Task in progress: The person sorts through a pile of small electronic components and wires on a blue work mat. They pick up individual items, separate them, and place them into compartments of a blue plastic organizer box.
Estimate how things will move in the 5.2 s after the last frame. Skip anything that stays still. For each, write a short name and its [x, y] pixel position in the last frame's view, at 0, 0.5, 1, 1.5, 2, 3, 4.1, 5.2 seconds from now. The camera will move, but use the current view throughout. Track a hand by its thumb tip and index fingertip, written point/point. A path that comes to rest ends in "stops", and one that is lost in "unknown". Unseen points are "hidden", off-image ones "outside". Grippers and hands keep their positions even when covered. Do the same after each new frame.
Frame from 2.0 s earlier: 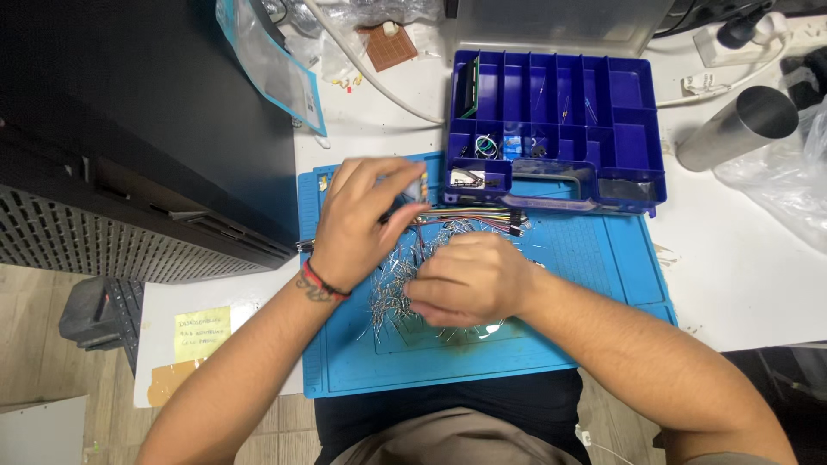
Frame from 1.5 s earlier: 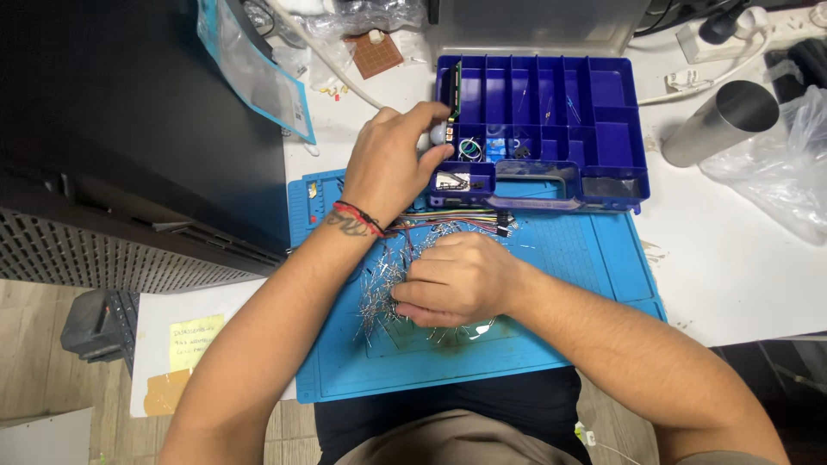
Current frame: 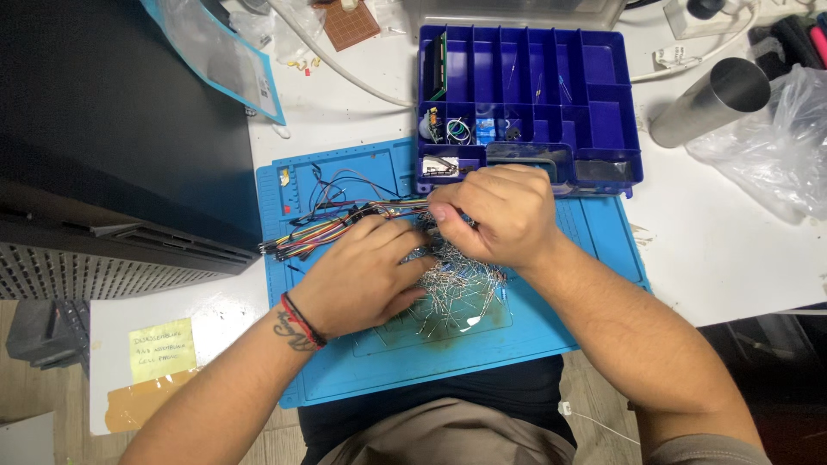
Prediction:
left hand: [424, 292]/[428, 262] [418, 277]/[437, 253] [419, 280]/[441, 235] [417, 266]/[433, 235] [406, 244]/[417, 219] [399, 232]/[406, 228] stops
right hand: [430, 205]/[437, 204] [458, 201]/[450, 196] [457, 197]/[448, 192] [455, 200]/[447, 197] [441, 208]/[434, 205] [409, 225]/[411, 226] stops

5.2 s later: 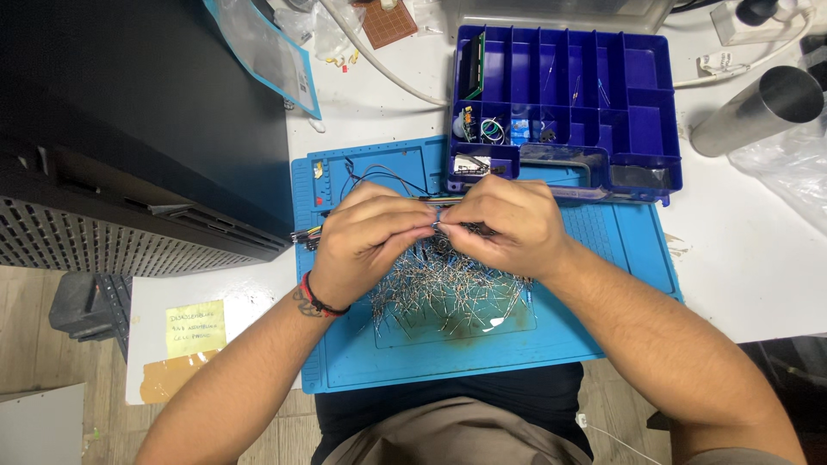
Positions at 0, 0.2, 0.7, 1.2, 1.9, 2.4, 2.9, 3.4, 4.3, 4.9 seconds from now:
left hand: [430, 223]/[435, 220] [431, 225]/[433, 219] [430, 229]/[430, 228] [434, 233]/[430, 236] [428, 224]/[432, 223] [429, 224]/[438, 217] [423, 223]/[430, 223] [423, 223]/[433, 227] [424, 219]/[428, 215] [420, 222]/[426, 219]

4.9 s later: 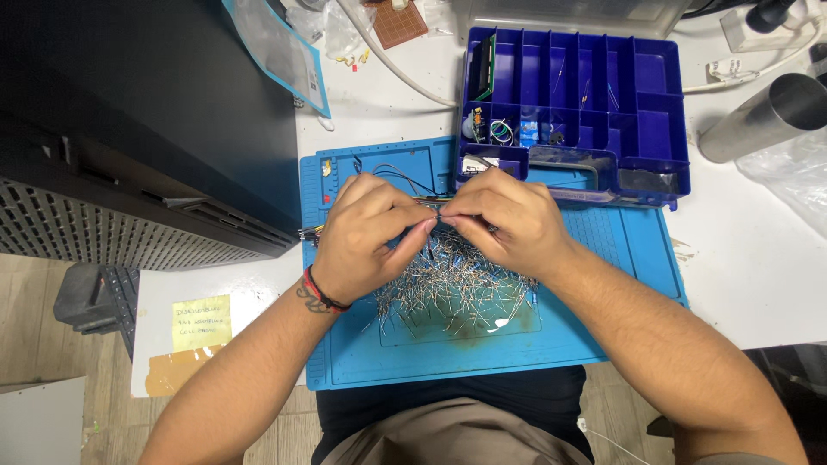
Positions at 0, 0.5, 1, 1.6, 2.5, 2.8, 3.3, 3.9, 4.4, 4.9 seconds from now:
small resistor with wire leads: [439, 216] [441, 207] [457, 182] hidden hidden hidden hidden hidden hidden hidden
small resistor with wire leads: hidden hidden hidden hidden hidden hidden hidden [446, 238] [449, 225] [447, 221]
left hand: [429, 220]/[435, 218] [427, 214]/[435, 210] [425, 208]/[426, 181] [428, 211]/[427, 195] [445, 260]/[444, 243] [443, 258]/[439, 245] [440, 263]/[438, 251] [446, 238]/[440, 232] [438, 227]/[436, 218] [440, 224]/[440, 214]
right hand: [445, 207]/[441, 210] [452, 200]/[446, 205] [472, 175]/[470, 179] [592, 82]/[590, 62] [478, 172]/[467, 164] [475, 177]/[465, 172] [471, 182]/[462, 179] [468, 188]/[460, 181] [449, 227]/[452, 216] [453, 218]/[457, 218]

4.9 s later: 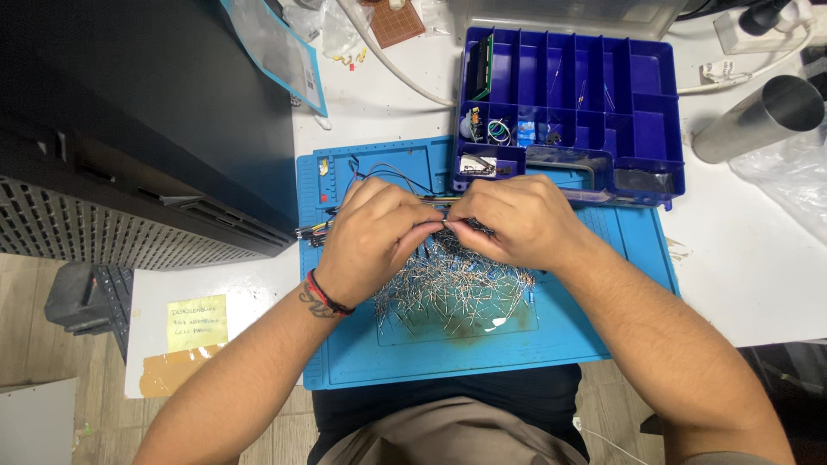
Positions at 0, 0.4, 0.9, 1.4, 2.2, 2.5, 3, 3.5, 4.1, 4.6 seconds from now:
small resistor with wire leads: [445, 221] [444, 220] [445, 222] [446, 228] [447, 225] [442, 222] [440, 207] [564, 77] hidden hidden
left hand: [438, 224]/[438, 214] [433, 221]/[433, 215] [434, 223]/[436, 220] [441, 229]/[437, 224] [441, 224]/[444, 220] [436, 224]/[440, 220] [425, 209]/[431, 204] [435, 225]/[432, 215] [447, 266]/[453, 236] [449, 263]/[449, 254]
right hand: [450, 217]/[454, 217] [449, 214]/[452, 217] [450, 211]/[455, 217] [449, 220]/[451, 224] [450, 218]/[450, 221] [450, 217]/[448, 220] [457, 200]/[455, 203] [574, 82]/[582, 91] [535, 119]/[569, 129] [471, 170]/[518, 204]

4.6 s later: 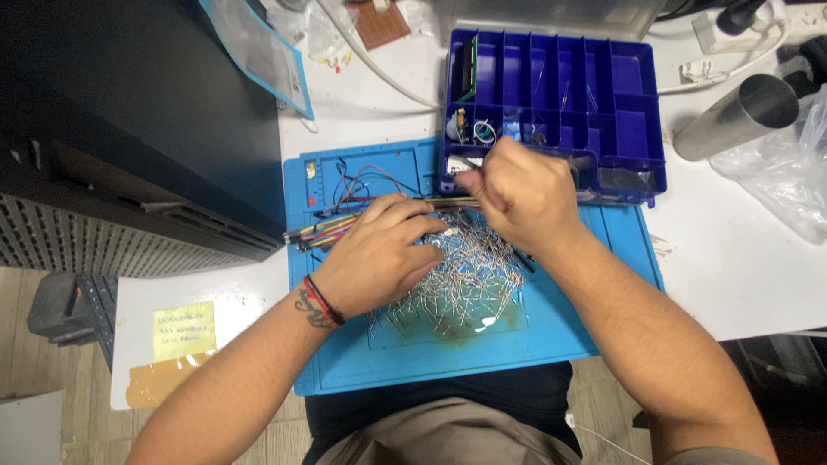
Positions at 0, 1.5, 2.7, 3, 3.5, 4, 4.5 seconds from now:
left hand: [438, 264]/[438, 255] [423, 225]/[427, 217] [411, 214]/[413, 211] [415, 218]/[419, 214] [422, 225]/[424, 221] stops
right hand: [457, 171]/[504, 205] [439, 211]/[437, 218] [446, 205]/[438, 210] [438, 212]/[435, 203] [432, 218]/[432, 222] [437, 216]/[430, 194] [437, 223]/[429, 192]

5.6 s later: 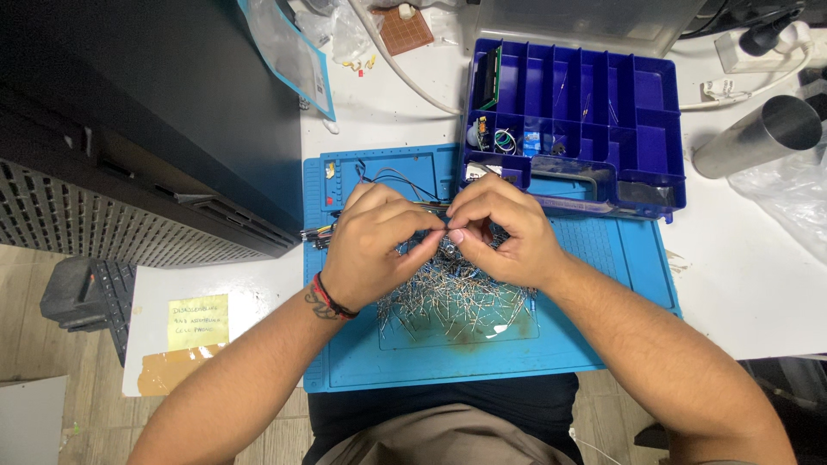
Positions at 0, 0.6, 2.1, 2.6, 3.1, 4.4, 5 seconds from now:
small resistor with wire leads: [447, 229] [447, 228] [458, 228] [632, 84] hidden hidden hidden
left hand: [439, 228]/[442, 226] [438, 227]/[440, 227] [438, 225]/[442, 206] [426, 218]/[423, 187] [427, 218]/[427, 192] [421, 259]/[433, 248] [425, 261]/[439, 244]
right hand: [450, 227]/[452, 227] [449, 224]/[452, 229] [457, 229]/[463, 232] [647, 97]/[648, 93] [663, 83]/[652, 69] [467, 256]/[478, 263] [470, 245]/[457, 236]

